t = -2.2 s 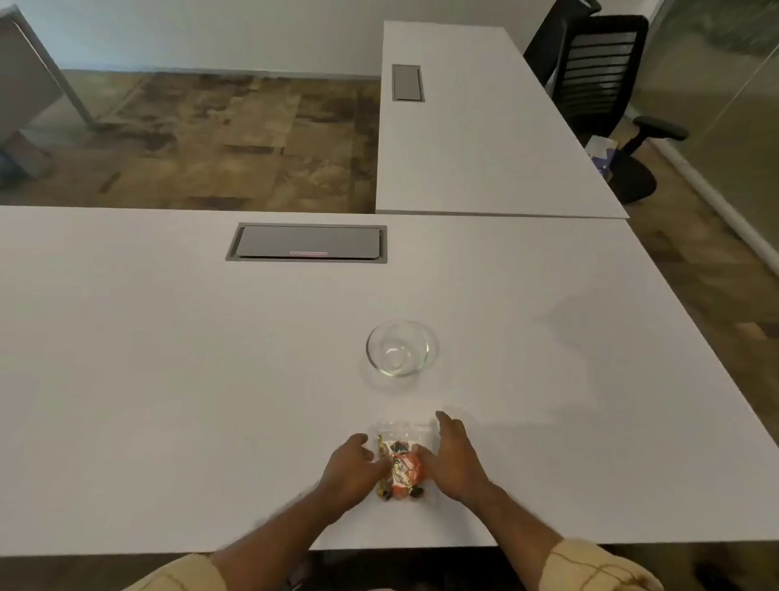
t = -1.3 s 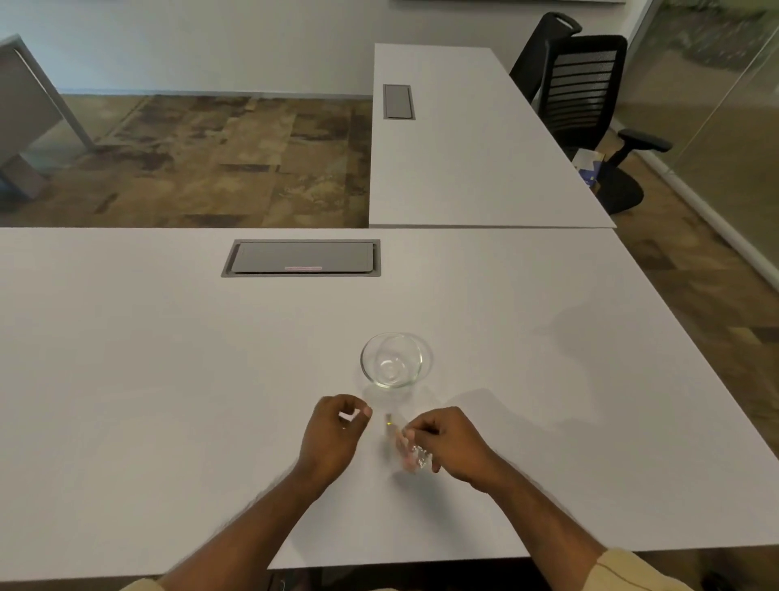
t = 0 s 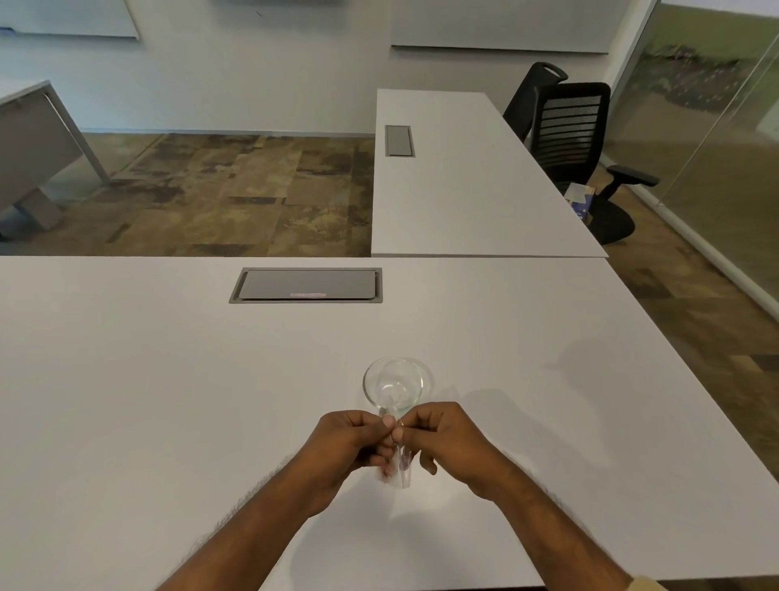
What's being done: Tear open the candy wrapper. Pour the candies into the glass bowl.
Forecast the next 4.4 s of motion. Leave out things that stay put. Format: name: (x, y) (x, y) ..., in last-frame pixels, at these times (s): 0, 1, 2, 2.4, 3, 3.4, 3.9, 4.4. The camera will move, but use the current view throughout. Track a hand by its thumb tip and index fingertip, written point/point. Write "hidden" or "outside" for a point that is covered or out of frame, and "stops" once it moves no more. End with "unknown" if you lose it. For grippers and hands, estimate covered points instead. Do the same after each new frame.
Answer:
clear plastic zip bag: (396, 453) (396, 449) (434, 381) (430, 375) (439, 374) (434, 369) (433, 364) (430, 360)
orange, black and gold candies: (388, 467) (396, 469) (430, 403) (441, 394) (449, 388) (445, 382) (389, 393) (389, 393)
left hand: (392, 419)/(395, 440) (393, 401)/(381, 429) (415, 348)/(402, 366) (374, 336)/(371, 353) (372, 390)/(361, 390) (374, 398)/(368, 396) (368, 394)/(369, 394) (367, 396)/(369, 395)
right hand: (397, 432)/(399, 444) (407, 412)/(410, 433) (425, 359)/(366, 386) (456, 345)/(415, 350) (437, 373)/(439, 359) (433, 371)/(432, 353) (427, 365)/(428, 347) (423, 359)/(421, 343)

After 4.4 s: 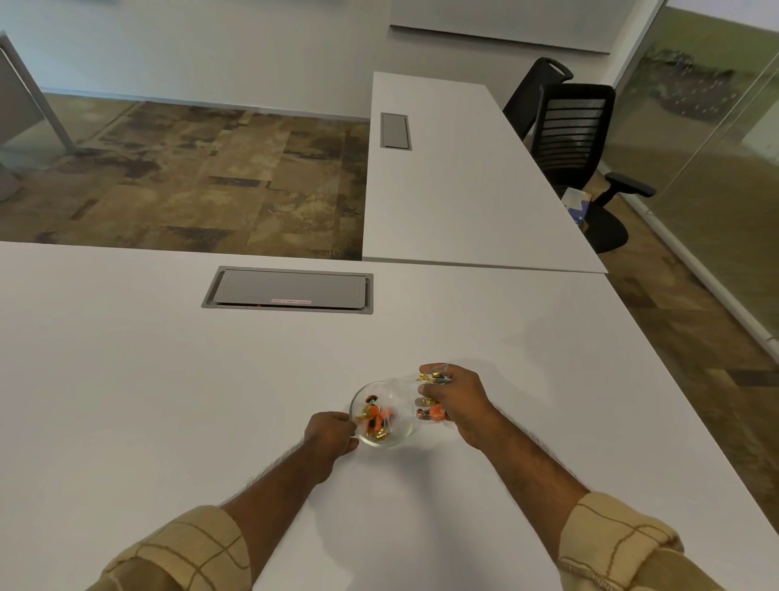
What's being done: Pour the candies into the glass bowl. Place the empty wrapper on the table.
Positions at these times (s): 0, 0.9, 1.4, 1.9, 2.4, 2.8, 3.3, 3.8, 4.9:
clear plastic zip bag: (427, 396) (424, 396) (424, 395) (426, 395) (419, 375) (396, 397) (381, 418) (374, 488) (390, 496)
left hand: (354, 426)/(356, 424) (354, 425)/(355, 424) (353, 426)/(355, 425) (354, 429)/(354, 426) (350, 408)/(351, 422) (369, 388)/(382, 395) (350, 404)/(367, 411) (361, 479)/(371, 491) (360, 489)/(360, 501)
right hand: (419, 395)/(418, 376) (422, 395)/(419, 378) (422, 397)/(420, 377) (421, 399)/(423, 371) (420, 395)/(439, 361) (397, 423)/(409, 386) (421, 435)/(408, 434) (406, 480)/(400, 481) (422, 491)/(418, 492)

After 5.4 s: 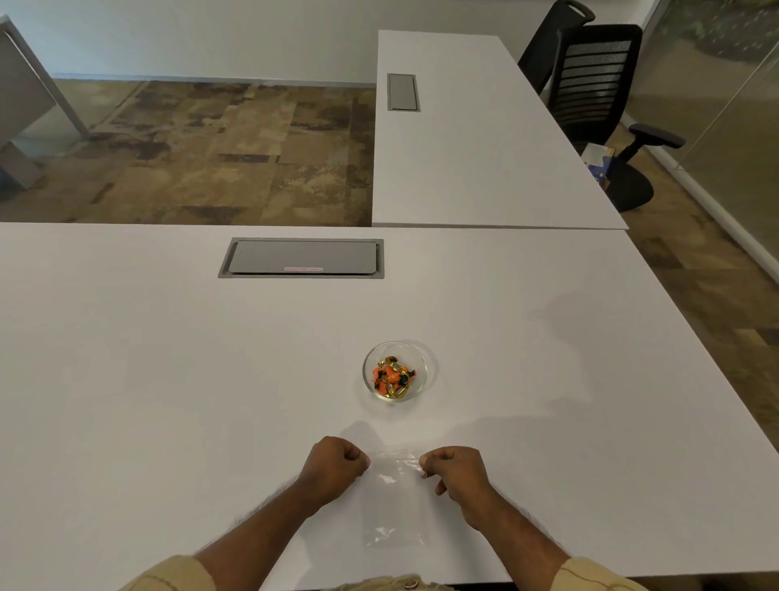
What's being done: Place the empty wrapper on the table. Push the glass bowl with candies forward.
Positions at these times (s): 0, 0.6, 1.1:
left hand: (364, 460)/(365, 473) (356, 398)/(351, 399) (372, 376)/(373, 371)
right hand: (427, 468)/(424, 472) (442, 410)/(443, 409) (414, 377)/(414, 358)

